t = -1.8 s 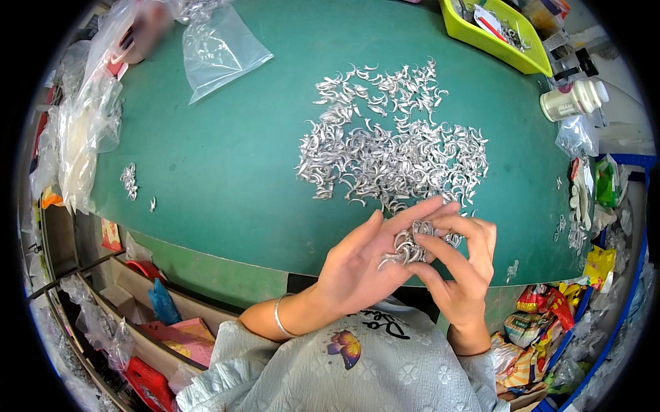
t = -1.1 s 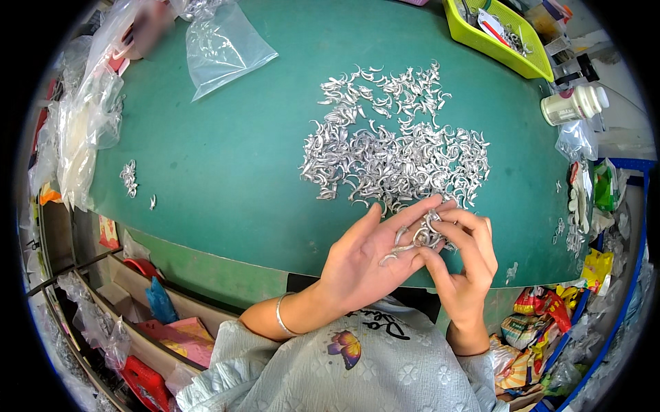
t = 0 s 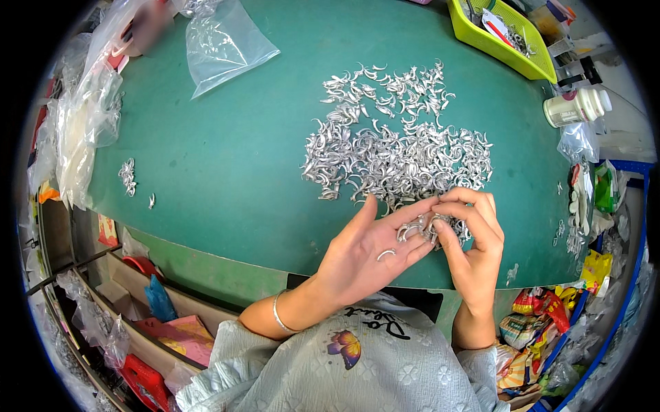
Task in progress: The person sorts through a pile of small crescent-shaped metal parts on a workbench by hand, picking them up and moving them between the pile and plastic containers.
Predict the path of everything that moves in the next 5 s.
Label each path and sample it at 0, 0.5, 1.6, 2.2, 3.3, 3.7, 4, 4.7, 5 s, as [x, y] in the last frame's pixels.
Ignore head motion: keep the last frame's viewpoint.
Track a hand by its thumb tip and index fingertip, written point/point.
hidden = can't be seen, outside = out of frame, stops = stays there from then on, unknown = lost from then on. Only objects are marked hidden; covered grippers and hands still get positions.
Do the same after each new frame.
small bunch of silver crescent parts: [128, 176] [128, 176] [128, 176] [134, 170] [160, 207] [169, 218] [191, 220] [254, 247] [300, 234]
large pile of silver crescent parts: [398, 156] [398, 156] [398, 156] [398, 156] [398, 156] [398, 156] [398, 156] [400, 145] [404, 134]
left hand: [365, 191]/[436, 200] [369, 188]/[439, 202] [437, 215]/[450, 175] [147, 167]/[131, 157] [135, 226]/[132, 212] [156, 229]/[151, 214] [175, 226]/[174, 216] [250, 212]/[265, 220] [302, 196]/[318, 202]
right hand: [437, 226]/[438, 207] [430, 228]/[431, 214] [460, 195]/[461, 190] [292, 178]/[284, 173] [132, 229]/[133, 210] [142, 226]/[132, 222] [177, 195]/[162, 188] [384, 197]/[386, 171] [427, 163]/[435, 142]

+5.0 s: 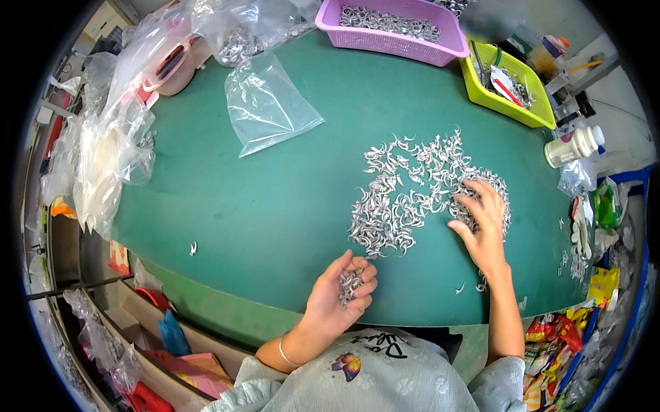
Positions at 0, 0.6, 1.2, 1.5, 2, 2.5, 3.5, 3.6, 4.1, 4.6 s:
small bunch of silver crescent parts: [349, 285] [365, 259] [377, 276] [364, 272] [358, 266] [374, 277] [358, 271] [364, 273] [361, 269] [368, 277]
silver crescent part: hidden [413, 231] [415, 269] hidden hidden hidden hidden hidden hidden hidden
silver crescent part: hidden hidden hidden hidden [409, 201] [422, 256] hidden hidden hidden hidden
silver crescent part: hidden hidden hidden hidden hidden hidden hidden hidden [410, 218] [406, 267]
left hand: [349, 252]/[364, 258] [393, 256]/[398, 242] [406, 274]/[410, 262] [388, 259]/[395, 259] [378, 254]/[388, 247] [408, 271]/[407, 252] [382, 263]/[383, 247] [386, 264]/[388, 248] [384, 261]/[383, 244] [398, 272]/[398, 261]
right hand: [450, 219]/[457, 201] [423, 237]/[428, 229] [429, 274]/[432, 265] [423, 220]/[422, 213] [414, 203]/[419, 197] [428, 258]/[424, 249] [421, 215]/[422, 204] [413, 197]/[412, 185] [411, 230]/[409, 210] [411, 275]/[404, 260]

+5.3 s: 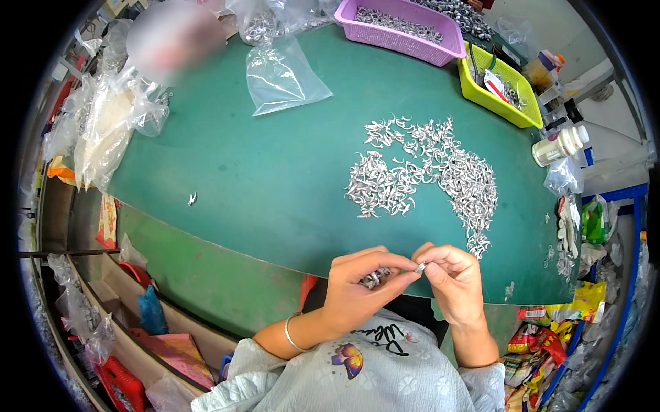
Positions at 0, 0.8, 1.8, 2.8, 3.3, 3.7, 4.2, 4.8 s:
small bunch of silver crescent parts: [375, 277] [356, 242] [368, 253] [352, 242] [350, 242] [359, 239] [360, 240] [344, 238]
silver crescent part: hidden hidden hidden hidden [409, 226] [399, 237] [398, 239] hidden
left hand: [412, 274]/[414, 264] [371, 234]/[368, 225] [399, 244]/[399, 231] [369, 232]/[368, 225] [376, 235]/[378, 221] [385, 238]/[392, 231] [384, 237]/[395, 232] [368, 225]/[374, 217]
right hand: [424, 268]/[416, 259] [425, 213]/[424, 203] [407, 242]/[409, 229] [407, 210]/[407, 197] [412, 224]/[404, 218] [406, 235]/[399, 230] [398, 247]/[401, 236] [389, 159]/[393, 134]

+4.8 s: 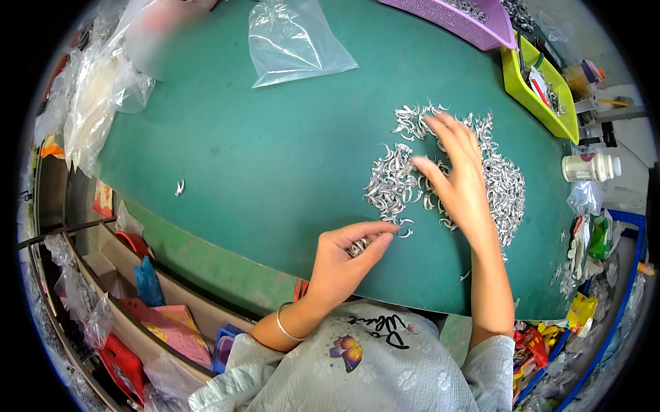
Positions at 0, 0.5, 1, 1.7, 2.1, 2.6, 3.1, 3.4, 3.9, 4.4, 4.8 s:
small bunch of silver crescent parts: [359, 247] [353, 247] [362, 249] [361, 246] [365, 255] [373, 252] [374, 258] [386, 259] [387, 257] [385, 244] [381, 239]
silver crescent part: hidden [401, 115] [403, 114] [410, 182] [411, 239] [417, 253] hidden hidden hidden hidden hidden
left hand: [388, 236]/[396, 226] [381, 239]/[387, 227] [388, 239]/[397, 228] [394, 240]/[394, 226] [400, 250]/[404, 234] [403, 252]/[415, 245] [397, 242]/[409, 241] [407, 238]/[419, 236] [404, 236]/[419, 235] [412, 236]/[429, 240] [411, 229]/[425, 228]
right hand: [421, 155]/[430, 126] [425, 221]/[424, 206] [406, 116]/[412, 112] [402, 236]/[400, 223] [413, 246]/[422, 232] [416, 260]/[426, 245] [421, 260]/[426, 249] [456, 153]/[472, 126] [446, 229]/[446, 218] [456, 160]/[464, 155] [449, 179]/[450, 166]

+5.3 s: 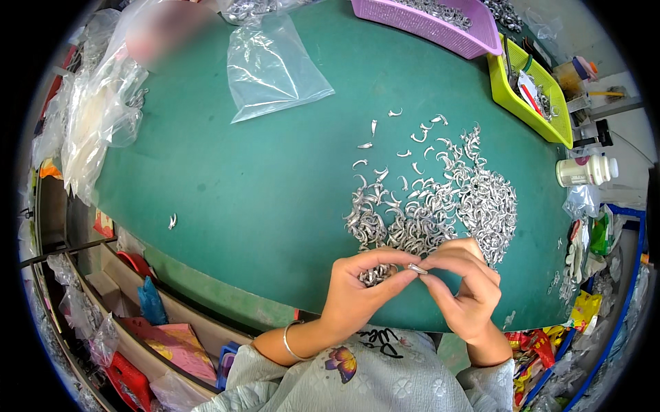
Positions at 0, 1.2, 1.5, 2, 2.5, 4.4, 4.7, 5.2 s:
small bunch of silver crescent parts: [377, 274] [364, 260] [365, 276] [366, 274] [362, 284] [367, 278] [367, 277] [365, 290]
silver crescent part: hidden [401, 248] [404, 261] [408, 270] hidden hidden hidden hidden
left hand: [409, 274]/[413, 258] [391, 258]/[392, 239] [396, 268]/[400, 252] [393, 268]/[403, 257] [382, 273]/[395, 269] [397, 279]/[398, 264] [393, 276]/[399, 262] [376, 269]/[388, 266]
right hand: [423, 276]/[428, 263] [408, 248]/[412, 238] [410, 266]/[412, 258] [415, 280]/[419, 267] [428, 256]/[427, 245] [404, 277]/[407, 269] [406, 282]/[412, 271] [403, 297]/[406, 289]

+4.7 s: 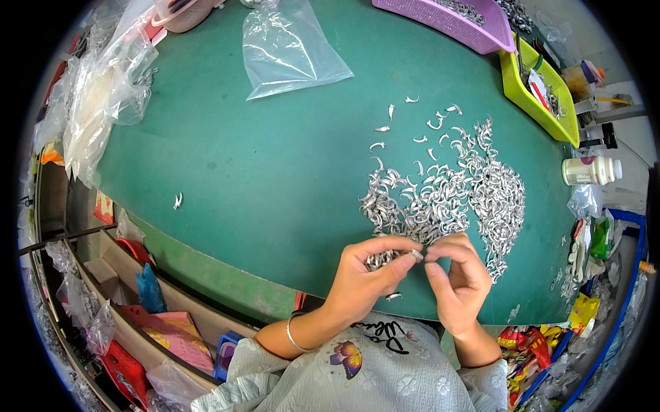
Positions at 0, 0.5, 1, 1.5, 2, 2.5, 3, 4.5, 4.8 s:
small bunch of silver crescent parts: [382, 261] [379, 274] [367, 272] [404, 296] [413, 301] [427, 310] [434, 299] [457, 296] [456, 283]
large pile of silver crescent parts: [450, 197] [450, 197] [450, 197] [450, 197] [450, 197] [450, 197] [458, 194] [474, 208] [474, 208]
silver crescent part: [393, 296] [393, 296] [403, 288] [443, 296] [450, 306] hidden hidden hidden hidden
left hand: [408, 260]/[414, 247] [391, 252]/[403, 250] [392, 252]/[402, 248] [430, 295]/[435, 287] [437, 299]/[444, 297] [442, 282]/[444, 300] [456, 296]/[459, 289] [480, 299]/[486, 289] [472, 291]/[473, 286]
right hand: [422, 266]/[428, 254] [414, 284]/[418, 276] [408, 290]/[409, 281] [445, 303]/[450, 294] [456, 310]/[468, 304] [474, 289]/[483, 282] [465, 269]/[484, 245] [483, 298]/[492, 292] [492, 285]/[500, 276]

